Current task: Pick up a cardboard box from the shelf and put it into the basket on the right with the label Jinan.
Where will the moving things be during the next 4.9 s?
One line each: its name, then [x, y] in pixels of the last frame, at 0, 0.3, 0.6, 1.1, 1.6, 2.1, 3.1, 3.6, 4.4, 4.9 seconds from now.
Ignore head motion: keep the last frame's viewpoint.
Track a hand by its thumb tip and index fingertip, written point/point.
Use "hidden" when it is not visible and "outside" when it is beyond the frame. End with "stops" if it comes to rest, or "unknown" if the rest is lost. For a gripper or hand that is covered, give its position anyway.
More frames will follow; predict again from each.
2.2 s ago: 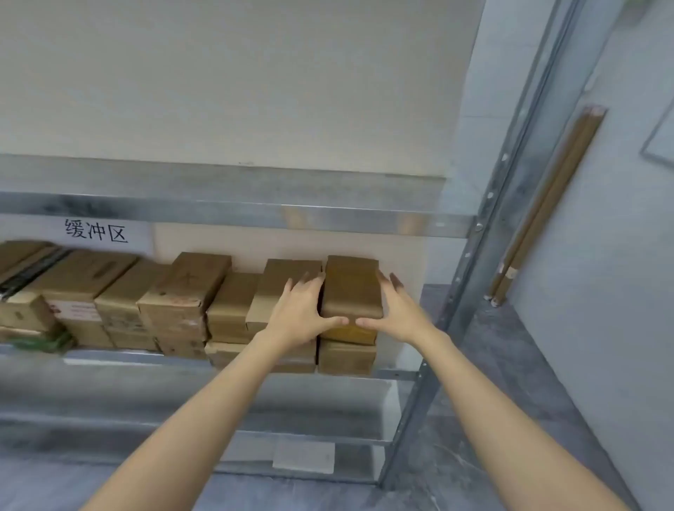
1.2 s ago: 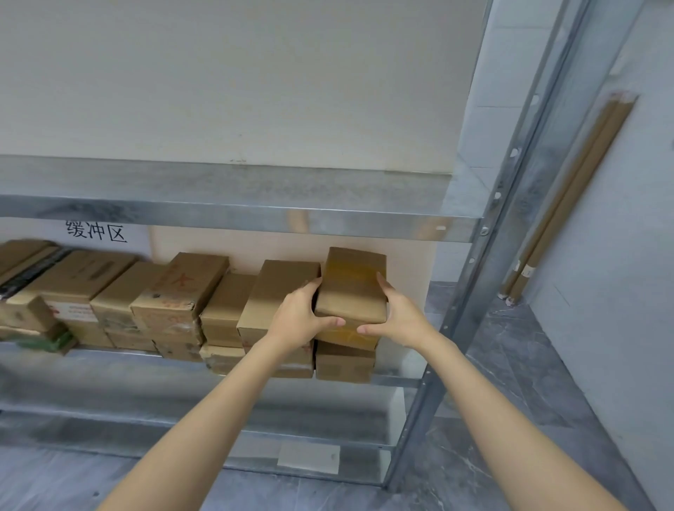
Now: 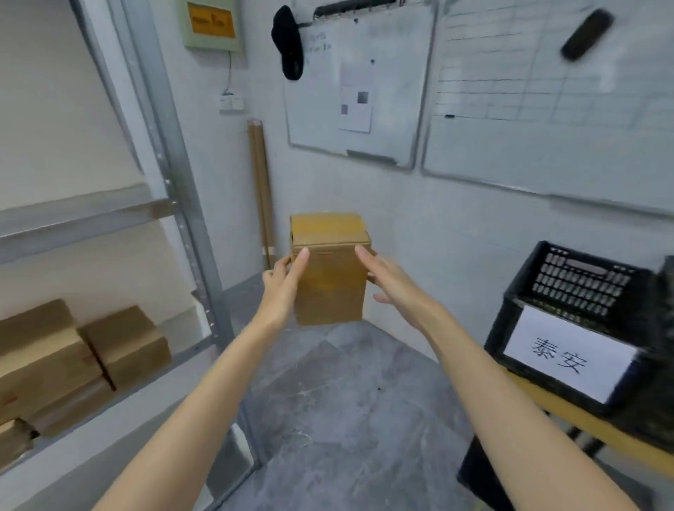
cardboard box with yellow tape: [330, 269] [487, 261] [636, 261] outside outside outside outside outside outside hidden
left hand: [305, 246]/[293, 248] [469, 247]/[445, 255] [637, 287]/[568, 241] outside outside outside outside outside outside/[641, 226] [481, 260]/[431, 233]
right hand: [356, 246]/[351, 248] [507, 266]/[520, 257] [644, 312]/outside outside outside outside outside outside outside [496, 275]/[486, 229]

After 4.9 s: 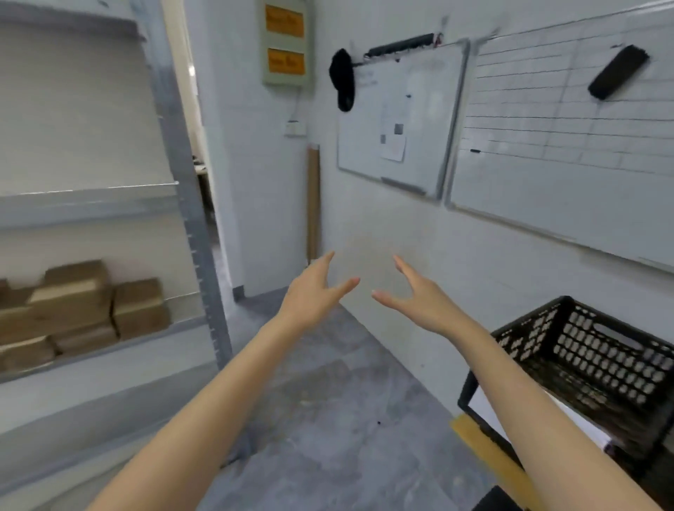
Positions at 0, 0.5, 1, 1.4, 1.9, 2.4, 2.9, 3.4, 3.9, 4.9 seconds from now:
small plain cardboard box: [140, 308] [140, 308] [140, 308] [140, 308] [140, 300] [145, 302] [138, 290] [167, 271] [310, 244] outside
left hand: [358, 275]/[332, 246] [128, 276]/[102, 257] [120, 285]/[89, 269] [143, 304]/[111, 289] [142, 308]/[114, 291] [149, 311]/[122, 299] [124, 289]/[101, 291] [133, 263]/[125, 247] [274, 246]/[282, 242] outside
right hand: [372, 292]/[394, 252] [144, 276]/[169, 241] [119, 284]/[137, 254] [141, 310]/[148, 277] [144, 312]/[144, 290] [154, 312]/[151, 291] [132, 303]/[156, 261] [145, 285]/[190, 255] [302, 266]/[349, 250] outside

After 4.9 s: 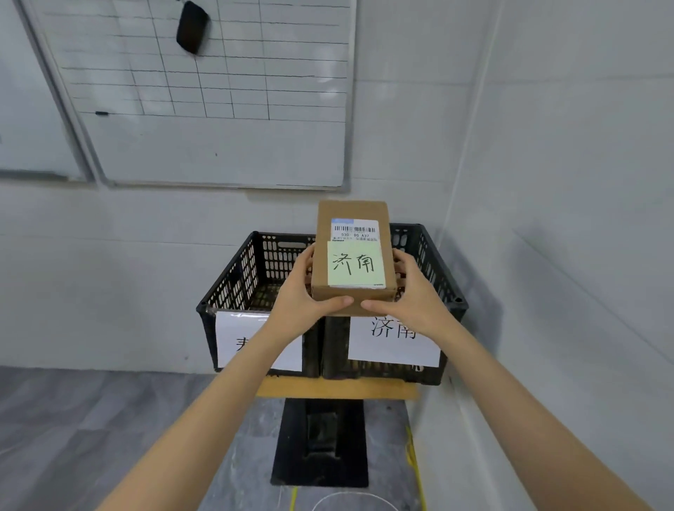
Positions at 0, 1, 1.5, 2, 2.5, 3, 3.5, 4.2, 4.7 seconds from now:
small plain cardboard box: [354, 255] [394, 233] [391, 258] [388, 276] stops
left hand: [352, 299]/[320, 244] [379, 238]/[370, 224] [355, 227]/[357, 223] [358, 229]/[360, 226] [352, 231]/[356, 231] [343, 232]/[341, 223] [273, 247]/[250, 229] outside unknown
right hand: [360, 305]/[385, 249] [393, 257]/[409, 222] [392, 273]/[402, 246] [392, 292]/[397, 267] [396, 300]/[398, 276] [384, 253]/[387, 239] [317, 238]/[327, 208] outside unknown

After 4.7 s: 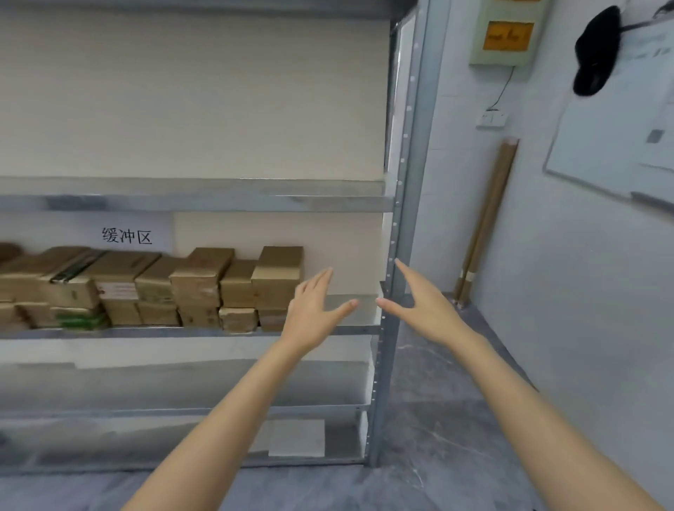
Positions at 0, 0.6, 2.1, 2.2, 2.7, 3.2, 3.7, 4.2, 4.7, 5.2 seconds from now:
cardboard box with red marks: [277, 275] [277, 275] [316, 306] [334, 312] [550, 371] outside hidden hidden hidden hidden
left hand: [356, 297]/[329, 264] [276, 279]/[250, 251] [313, 314]/[292, 284] [326, 309]/[301, 286] [533, 328]/[495, 313] outside unknown
right hand: [373, 298]/[395, 255] [283, 280]/[302, 250] [323, 337]/[346, 277] [337, 352]/[368, 281] [571, 402]/[597, 364] unknown

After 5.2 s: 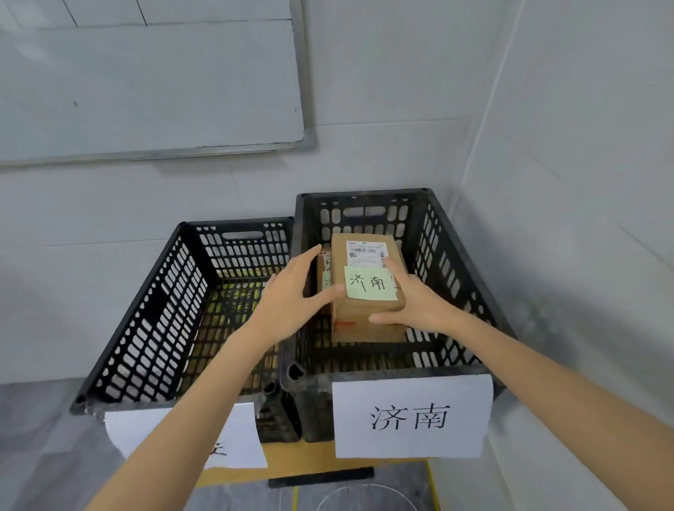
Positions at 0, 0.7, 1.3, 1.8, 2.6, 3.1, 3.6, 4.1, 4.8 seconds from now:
cardboard box with red marks: [366, 287] [338, 332] [338, 333] [340, 333] hidden hidden hidden hidden hidden
left hand: [344, 282]/[320, 240] [318, 270]/[308, 245] [318, 272]/[309, 247] [313, 284]/[299, 251] unknown
right hand: [368, 317]/[386, 252] [341, 363]/[351, 305] [351, 374]/[353, 309] [337, 314]/[347, 285] unknown

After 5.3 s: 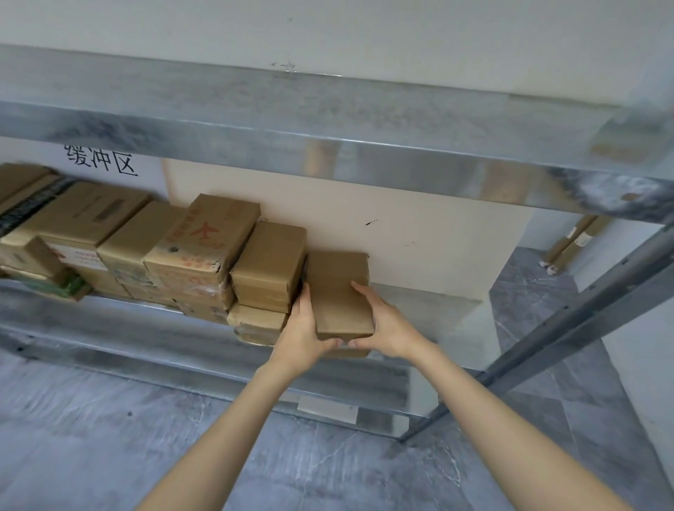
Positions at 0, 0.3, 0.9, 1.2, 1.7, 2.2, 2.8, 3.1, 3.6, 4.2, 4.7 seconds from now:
cardboard box with clear tape: [340, 299] [339, 304] [361, 376] outside hidden hidden hidden hidden hidden hidden hidden
left hand: [345, 342]/[310, 280] [342, 348]/[311, 286] [331, 377]/[305, 310] outside/[496, 410] unknown
right hand: [347, 346]/[353, 283] [345, 352]/[355, 285] [332, 427]/[446, 336] outside unknown

